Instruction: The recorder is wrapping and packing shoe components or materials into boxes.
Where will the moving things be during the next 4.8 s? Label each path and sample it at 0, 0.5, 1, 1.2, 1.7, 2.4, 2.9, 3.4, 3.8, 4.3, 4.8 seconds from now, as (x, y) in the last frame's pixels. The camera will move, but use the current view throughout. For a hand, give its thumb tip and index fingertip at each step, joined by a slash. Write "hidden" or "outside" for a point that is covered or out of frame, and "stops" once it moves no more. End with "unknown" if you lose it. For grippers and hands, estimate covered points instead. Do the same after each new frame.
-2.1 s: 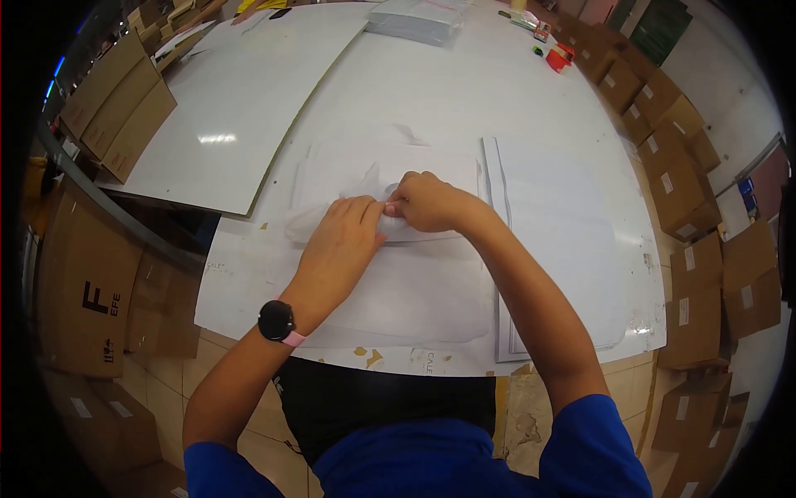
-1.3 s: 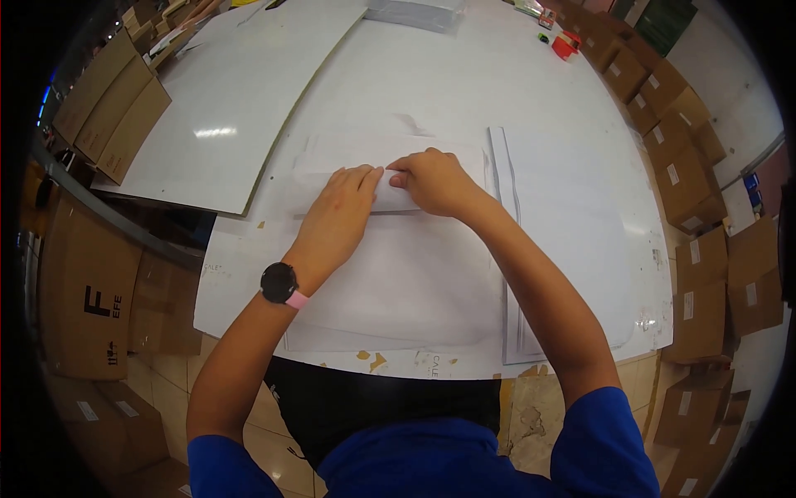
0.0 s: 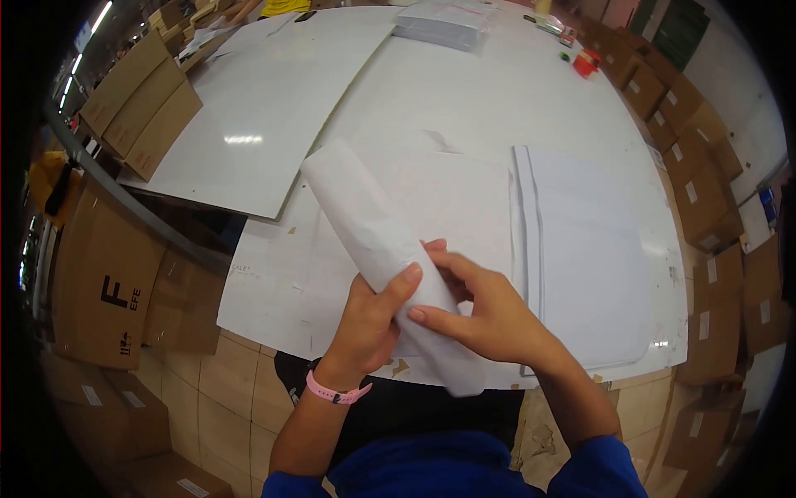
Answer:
white tissue paper bundle: (392, 264) (408, 315) (395, 290) (410, 301) (420, 316) (416, 337) (401, 371) (398, 328) (376, 318) (402, 327) (401, 357)
left hand: (414, 263)/(425, 242) (394, 264)/(425, 265) (418, 313)/(425, 298) (429, 329)/(430, 313) (386, 329)/(431, 314) (422, 387)/(426, 349) (398, 343)/(412, 322) (406, 334)/(392, 297) (389, 335)/(347, 289) (410, 350)/(360, 295) (401, 396)/(381, 328)
right hand: (413, 316)/(420, 261) (421, 374)/(390, 375) (406, 383)/(394, 361) (403, 383)/(403, 370) (391, 364)/(429, 288) (404, 296)/(388, 280) (412, 353)/(376, 330) (400, 355)/(388, 307) (398, 349)/(394, 309) (415, 351)/(423, 293) (412, 389)/(424, 300)

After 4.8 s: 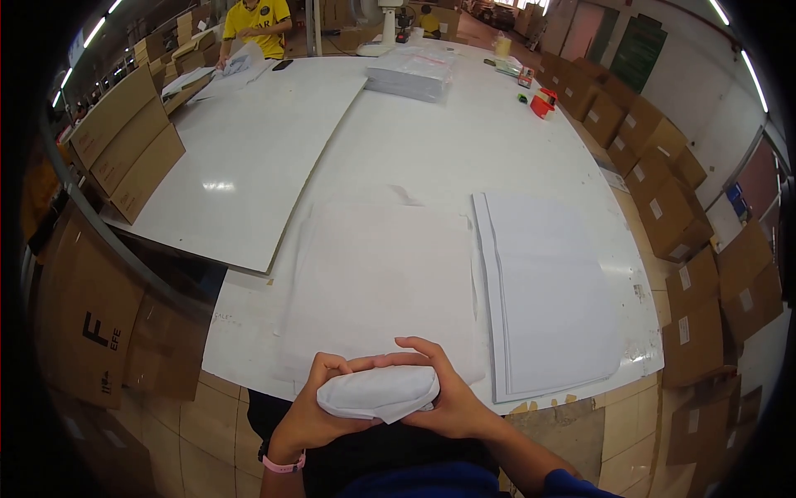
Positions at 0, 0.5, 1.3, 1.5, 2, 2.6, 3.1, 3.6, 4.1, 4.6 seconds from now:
white tissue paper bundle: (378, 392) (372, 402) (389, 391) (397, 389) (395, 417) (359, 430) (377, 441) (386, 418) (693, 151) hidden
left hand: (382, 427)/(358, 367) (374, 435)/(371, 362) (384, 390)/(378, 359) (391, 389)/(371, 354) (414, 460)/(383, 378) (407, 455)/(376, 374) (423, 459)/(372, 381) (415, 430)/(393, 368) (325, 388)/(320, 362) (315, 409)/(314, 393)
right hand: (392, 420)/(394, 340) (391, 421)/(372, 372) (386, 392)/(386, 361) (393, 387)/(395, 354) (389, 446)/(404, 370) (395, 470)/(375, 396) (404, 397)/(370, 411) (423, 365)/(385, 375) (731, 188)/(721, 147) (283, 118)/(298, 108)

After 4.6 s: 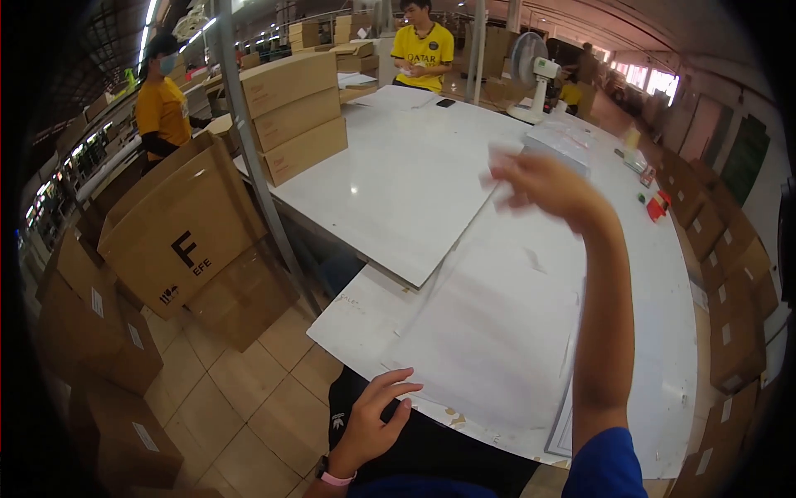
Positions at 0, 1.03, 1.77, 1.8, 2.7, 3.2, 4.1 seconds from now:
crumpled white tissue paper bundle: hidden (620, 370) (503, 353) (500, 352) (484, 349) (482, 353) (497, 345)
left hand: (411, 403)/(418, 389) (445, 382)/(460, 381) (496, 390)/(495, 354) (494, 388)/(491, 351) (476, 372)/(457, 337) (443, 364)/(454, 359) (467, 380)/(472, 367)
right hand: (494, 167)/(494, 159) (625, 399)/(638, 381) (557, 399)/(555, 371) (545, 401)/(543, 373) (584, 377)/(577, 356) (547, 405)/(542, 385) (507, 408)/(502, 381)

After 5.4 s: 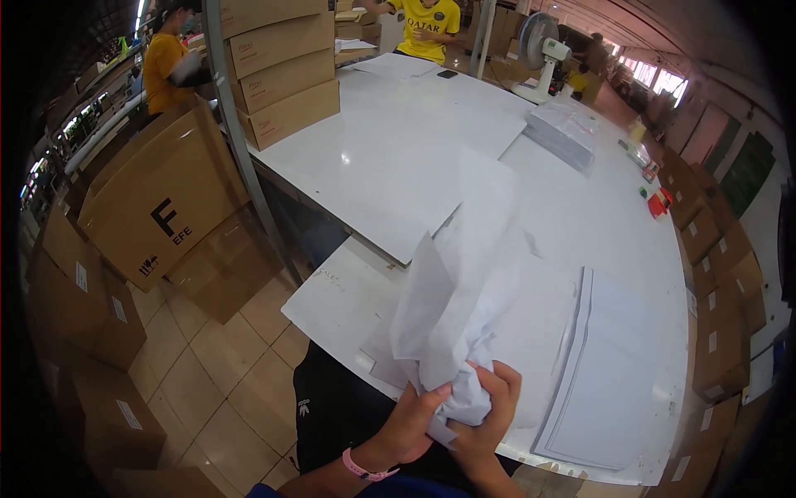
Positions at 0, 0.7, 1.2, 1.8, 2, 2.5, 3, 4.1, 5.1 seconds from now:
crumpled white tissue paper bundle: (458, 342) (471, 358) (468, 352) (520, 347) (505, 349) (512, 338) (513, 330) (485, 338) (496, 341)
left hand: (446, 382)/(454, 357) (460, 391)/(455, 356) (460, 375)/(452, 341) (437, 383)/(451, 351) (434, 384)/(444, 374) (440, 369)/(440, 362) (442, 354)/(435, 353) (465, 387)/(466, 319) (455, 386)/(479, 351)
right hand: (455, 402)/(474, 367) (452, 404)/(477, 366) (456, 418)/(493, 356) (513, 384)/(531, 338) (501, 388)/(510, 341) (504, 377)/(518, 332) (503, 368)/(522, 323) (487, 380)/(492, 326) (497, 391)/(505, 354)

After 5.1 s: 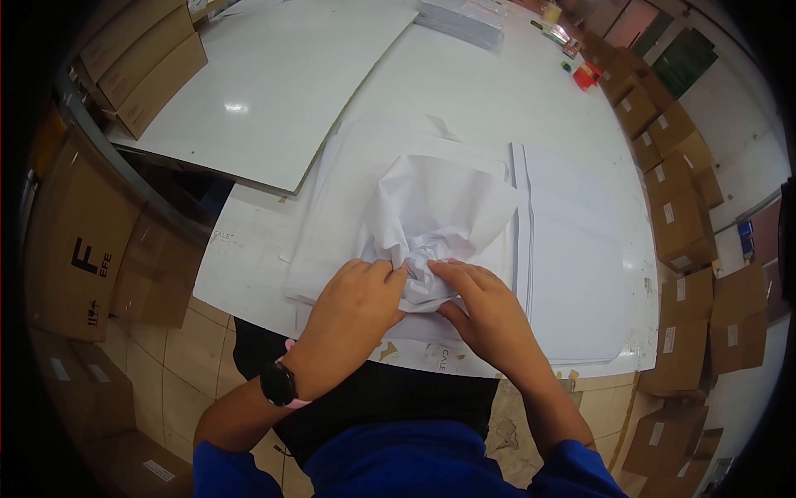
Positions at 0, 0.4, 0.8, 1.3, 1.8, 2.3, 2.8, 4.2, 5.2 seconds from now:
crumpled white tissue paper bundle: (420, 249) (417, 238) (410, 238) (420, 235) (421, 229) (419, 278) (410, 274) (430, 255) (425, 223)
left hand: (391, 314)/(403, 266) (400, 272)/(386, 255) (419, 300)/(437, 253) (409, 274)/(428, 230) (414, 253)/(426, 204) (417, 312)/(419, 266) (418, 315)/(412, 274) (423, 268)/(415, 228) (421, 225)/(425, 199)
right hand: (442, 308)/(435, 264) (433, 264)/(436, 253) (429, 234)/(440, 239) (483, 202)/(489, 206) (428, 226)/(432, 207) (432, 280)/(431, 262) (407, 254)/(403, 258) (437, 255)/(436, 220) (422, 241)/(432, 199)

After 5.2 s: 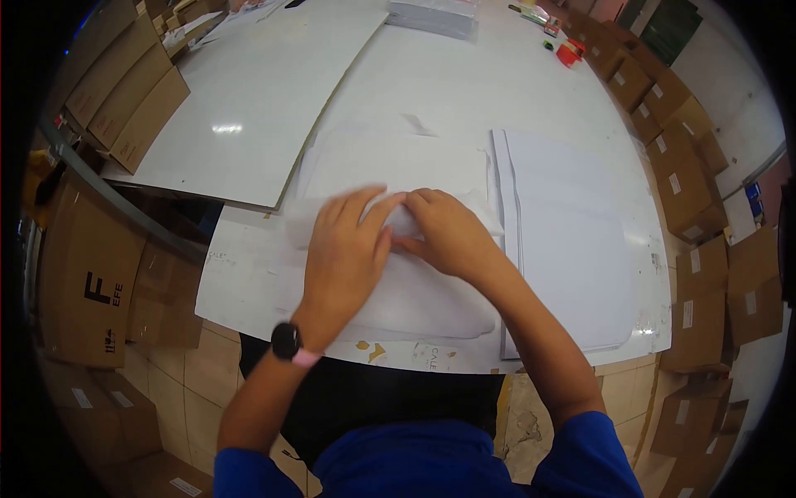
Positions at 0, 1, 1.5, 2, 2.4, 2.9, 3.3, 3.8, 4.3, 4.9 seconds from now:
crumpled white tissue paper bundle: (398, 224) (321, 275) (335, 312) (346, 319) (367, 298) (358, 295) (367, 315) (392, 343) (390, 374) (385, 357)
left hand: (389, 227)/(390, 201) (342, 297)/(347, 269) (314, 278)/(350, 277) (321, 329)/(348, 298) (378, 312)/(379, 284) (385, 380)/(360, 282) (379, 371)/(368, 293) (389, 378)/(391, 319) (391, 379)/(370, 298) (392, 371)/(395, 335)
right hand: (400, 242)/(406, 199) (368, 347)/(374, 285) (373, 356)/(326, 375) (358, 394)/(313, 400) (362, 376)/(332, 361) (356, 363)/(389, 260) (370, 322)/(392, 271) (405, 290)/(385, 258) (410, 384)/(366, 354) (397, 369)/(380, 292)

